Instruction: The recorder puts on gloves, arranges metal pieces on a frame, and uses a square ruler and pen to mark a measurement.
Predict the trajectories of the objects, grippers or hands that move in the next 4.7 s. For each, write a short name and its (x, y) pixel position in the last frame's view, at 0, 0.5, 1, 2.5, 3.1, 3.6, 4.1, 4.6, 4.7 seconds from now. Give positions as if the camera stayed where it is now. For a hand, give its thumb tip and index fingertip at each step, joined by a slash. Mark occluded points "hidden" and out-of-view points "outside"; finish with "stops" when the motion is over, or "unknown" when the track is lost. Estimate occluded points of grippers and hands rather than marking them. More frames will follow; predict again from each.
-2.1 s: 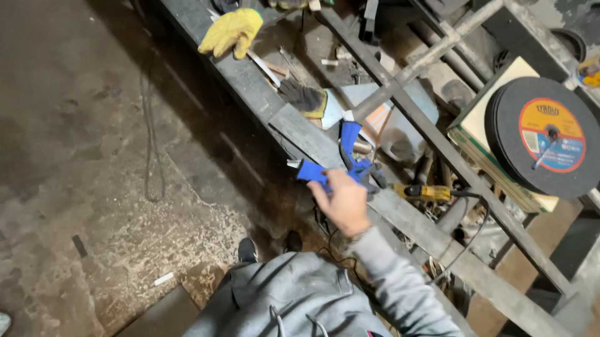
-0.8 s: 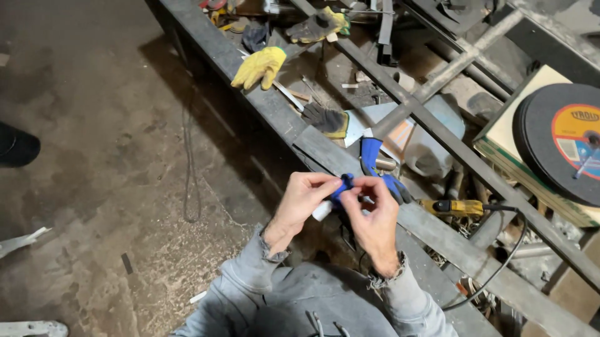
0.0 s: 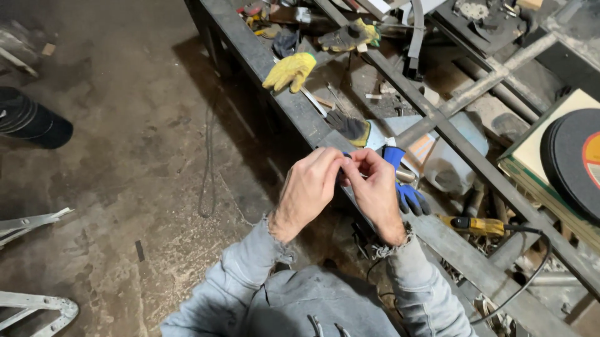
left hand: (339, 160)/(340, 161) (320, 148)/(325, 150) (316, 143)/(323, 129) (295, 122)/(323, 111) (230, 111)/(289, 95) (309, 151)/(323, 160) (337, 170)/(337, 168) (341, 189)/(338, 172) (344, 200)/(339, 188)
right hand: (344, 161)/(345, 162) (326, 174)/(326, 171) (318, 179)/(317, 178) (294, 219)/(299, 215) (342, 177)/(350, 164) (379, 154)/(386, 150) (340, 190)/(341, 185) (343, 188)/(341, 186) (359, 173)/(356, 184)

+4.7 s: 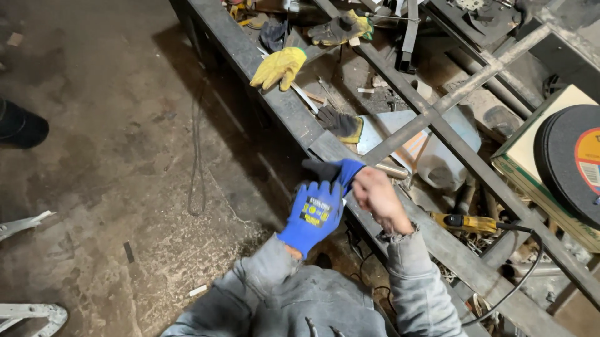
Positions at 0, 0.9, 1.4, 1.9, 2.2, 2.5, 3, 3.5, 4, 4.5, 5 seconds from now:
left hand: (341, 202)/(336, 189) (348, 227)/(339, 214) (345, 228)/(340, 216) (352, 235)/(348, 225) (358, 245)/(354, 232) (357, 248)/(353, 232) (331, 210)/(328, 149) (339, 209)/(344, 153) (348, 214)/(353, 154) (348, 219)/(352, 163) (346, 217)/(361, 162)
right hand: (355, 173)/(352, 183) (351, 164)/(345, 157) (349, 143)/(329, 127) (386, 123)/(357, 99) (416, 127)/(405, 104) (373, 119)/(387, 91) (345, 216)/(387, 154) (355, 216)/(395, 168) (359, 220)/(399, 172) (360, 223)/(401, 173) (360, 224)/(396, 173)

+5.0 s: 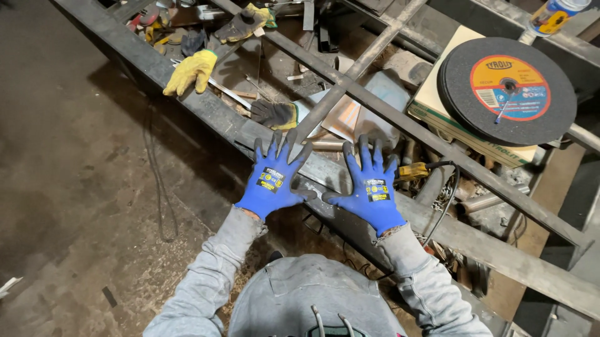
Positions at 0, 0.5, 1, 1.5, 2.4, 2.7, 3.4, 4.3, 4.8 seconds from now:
left hand: (311, 197)/(309, 141) (309, 202)/(312, 149) (312, 200)/(312, 144) (318, 202)/(310, 146) (315, 200)/(307, 145) (314, 200)/(307, 145) (311, 199)/(305, 144) (310, 200)/(306, 146) (308, 196)/(300, 167)
right hand: (327, 201)/(346, 144) (322, 202)/(342, 144) (325, 202)/(344, 146) (328, 203)/(347, 148) (330, 204)/(349, 150) (330, 205)/(349, 151) (328, 203)/(348, 150) (326, 203)/(346, 152) (332, 201)/(351, 172)

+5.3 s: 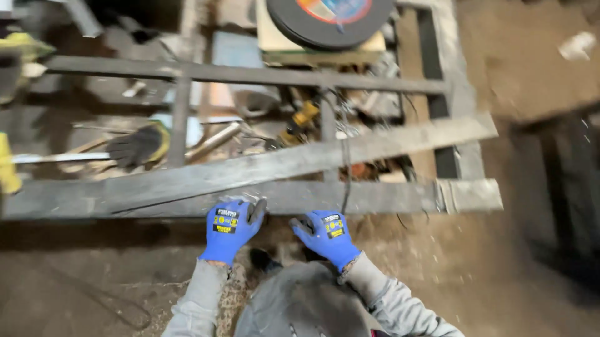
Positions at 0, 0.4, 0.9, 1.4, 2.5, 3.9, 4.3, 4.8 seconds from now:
long flat steel bar: (314, 158) (314, 158) (314, 158) (341, 170) (367, 164) (373, 161) (370, 161) (358, 162)
left hand: (263, 205)/(249, 217) (305, 213)/(291, 217) (377, 219)/(370, 208) (383, 183)/(379, 146) (398, 194)/(393, 156) (462, 195)/(461, 163) stops
right hand: (292, 226)/(308, 229) (356, 229)/(369, 238) (470, 241)/(474, 195) (474, 232)/(465, 199) (483, 196)/(475, 160) (488, 189)/(483, 173) (491, 193)/(486, 173) (482, 200)/(484, 181)

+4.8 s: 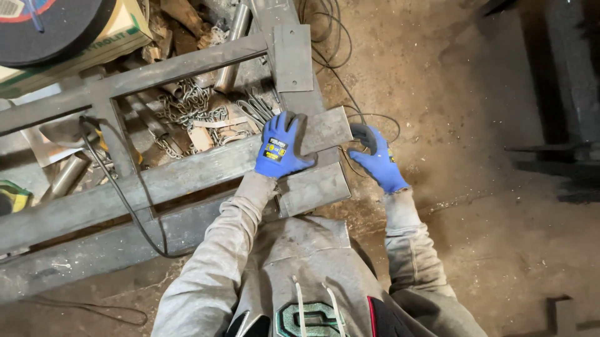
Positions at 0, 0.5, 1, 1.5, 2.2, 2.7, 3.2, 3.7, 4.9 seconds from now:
long flat steel bar: (150, 187) (143, 183) (145, 186) (146, 186) (134, 197) (151, 192) (128, 205) (101, 213) (156, 176)
blue pen: (35, 16) (35, 16) (35, 16) (35, 16) (35, 16) (35, 16) (35, 16) (35, 16) (344, 173)
left hand: (315, 158)/(303, 116) (314, 159)/(304, 116) (316, 161)/(306, 118) (316, 161)/(304, 118) (322, 167)/(306, 125) (272, 195)/(249, 166) (210, 220)/(189, 202) (125, 104)/(90, 93) (326, 111)/(324, 84)
right hand: (350, 153)/(353, 124) (349, 151)/(354, 133) (343, 151)/(350, 125) (348, 149)/(353, 122) (348, 155)/(333, 115) (369, 155)/(357, 117) (358, 154)/(344, 115) (352, 163)/(362, 110) (329, 171)/(333, 160)

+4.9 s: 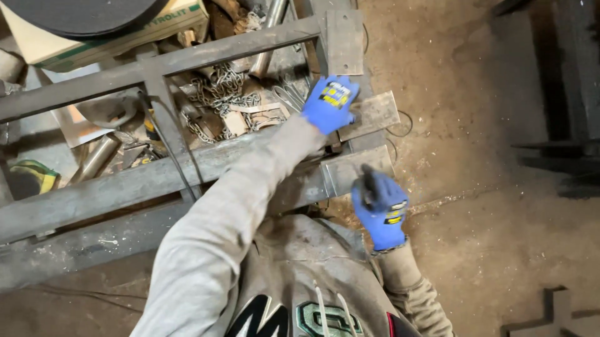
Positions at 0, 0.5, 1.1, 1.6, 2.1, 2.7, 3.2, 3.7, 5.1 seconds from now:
long flat steel bar: (178, 171) (182, 176) (185, 179) (186, 180) (191, 180) (192, 182) (191, 183) (192, 178) (177, 183)
blue pen: (367, 180) (341, 166) (344, 162) (344, 162) (347, 160) (346, 160) (344, 161) hidden (384, 143)
left hand: (353, 117)/(354, 90) (345, 135)/(340, 136) (349, 136)/(342, 136) (350, 132)/(345, 133) (353, 132)/(350, 132) (355, 132)/(347, 133) (351, 134)/(347, 135) (349, 135)/(346, 136) (310, 145)/(295, 122)
right hand: (358, 179)/(363, 168) (340, 183)/(350, 168) (339, 178)/(344, 165) (336, 176)/(342, 163) (336, 174)/(347, 162) (337, 166)/(350, 157) (338, 173)/(345, 159) (338, 171)/(344, 156) (378, 153)/(383, 128)

